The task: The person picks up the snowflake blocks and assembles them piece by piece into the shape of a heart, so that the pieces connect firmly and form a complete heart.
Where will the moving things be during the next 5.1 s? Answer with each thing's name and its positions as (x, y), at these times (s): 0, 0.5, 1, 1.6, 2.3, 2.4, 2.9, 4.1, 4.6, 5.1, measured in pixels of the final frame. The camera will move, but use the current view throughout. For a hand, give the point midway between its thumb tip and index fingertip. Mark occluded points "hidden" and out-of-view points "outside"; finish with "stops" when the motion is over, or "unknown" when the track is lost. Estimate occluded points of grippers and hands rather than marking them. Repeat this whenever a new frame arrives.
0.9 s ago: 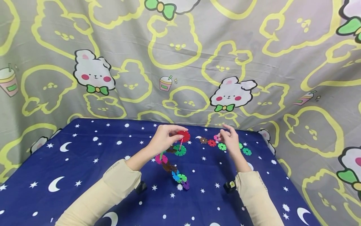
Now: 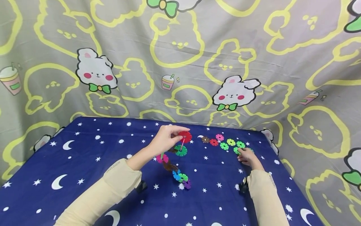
multicolored snowflake block chain: (173, 159) (173, 160) (174, 160) (175, 161) (177, 158) (177, 158) (176, 159) (182, 157) (179, 157) (179, 158)
light green snowflake block: (237, 151) (235, 153) (227, 153) (204, 140) (201, 138) (200, 138) (198, 139) (202, 140) (200, 142) (197, 142)
left hand: (187, 134) (188, 135) (189, 136) (191, 135) (191, 134) (191, 134) (190, 134) (195, 136) (193, 136) (199, 140)
right hand: (242, 150) (237, 155) (227, 150) (206, 135) (203, 134) (202, 134) (202, 136) (204, 138) (203, 137) (201, 136)

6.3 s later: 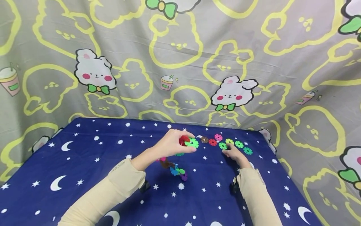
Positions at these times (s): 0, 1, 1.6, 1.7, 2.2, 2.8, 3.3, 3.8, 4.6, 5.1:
light green snowflake block: (192, 144) (192, 144) (189, 141) (189, 141) (188, 142) (188, 141) (186, 143) (182, 141) stops
light green snowflake block: hidden (219, 153) (204, 142) (203, 142) (197, 142) (195, 141) (195, 142) (191, 140) (189, 139) (187, 139)
left hand: (195, 145) (195, 145) (193, 143) (193, 142) (193, 144) (193, 144) (189, 144) (187, 135) stops

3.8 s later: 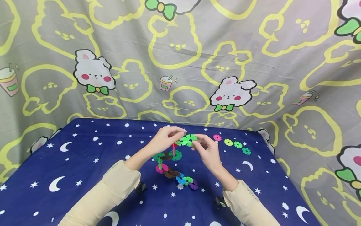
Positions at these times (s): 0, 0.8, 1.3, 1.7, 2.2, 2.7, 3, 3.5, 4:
multicolored snowflake block chain: (171, 163) (170, 163) (169, 163) (169, 163) (169, 163) (169, 163) (170, 162) (174, 158) (177, 158)
red snowflake block: (211, 142) (211, 142) (211, 142) (212, 142) (212, 147) (212, 149) (205, 139) (197, 136) (195, 139)
right hand: (193, 140) (200, 137) (213, 141) (212, 148) (212, 149) (213, 151) (205, 138) (197, 135) (195, 137)

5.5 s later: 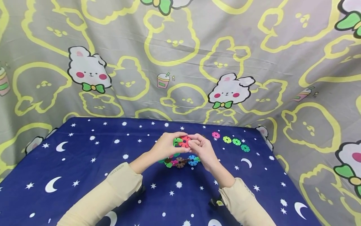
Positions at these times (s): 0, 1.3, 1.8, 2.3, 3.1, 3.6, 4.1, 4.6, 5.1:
teal snowflake block: (245, 148) (245, 148) (245, 148) (241, 151) (211, 141) (198, 146) (194, 145) (197, 145) (198, 143)
right hand: (188, 140) (245, 147) (247, 149) (243, 154) (211, 140) (197, 146) stops

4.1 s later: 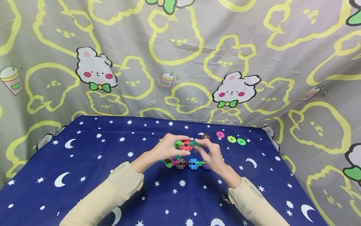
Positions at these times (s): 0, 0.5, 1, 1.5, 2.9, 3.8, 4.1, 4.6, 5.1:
red snowflake block: (186, 146) (187, 144) (187, 141) (181, 141) (179, 143) (181, 143) (181, 143) (180, 142) (177, 138)
teal snowflake block: (195, 144) (197, 143) (195, 141) (189, 139) (188, 142) (189, 143) (190, 143) (188, 142) (187, 139)
brown snowflake block: (206, 136) (206, 136) hidden hidden (206, 139) (204, 142) (203, 142) (203, 137) (196, 140)
left hand: (191, 147) (192, 146) (192, 141) (188, 138) (186, 142) (187, 142) (187, 142) (186, 141) (184, 139)
right hand: (196, 145) (198, 145) (198, 143) (204, 135) (208, 143) (206, 143) (206, 145) (204, 142) (196, 138)

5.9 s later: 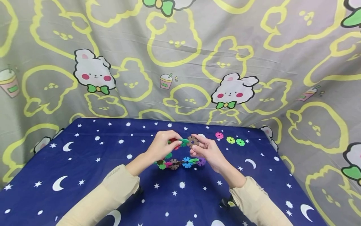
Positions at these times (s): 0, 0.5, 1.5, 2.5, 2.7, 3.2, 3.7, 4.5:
brown snowflake block: (193, 142) (190, 142) (190, 145) (187, 147) stops
light green snowflake block: (240, 142) (240, 142) (240, 142) (240, 142) (240, 142) (239, 145) (236, 146) (205, 138)
left hand: (183, 143) (183, 142) (193, 148) (189, 149) stops

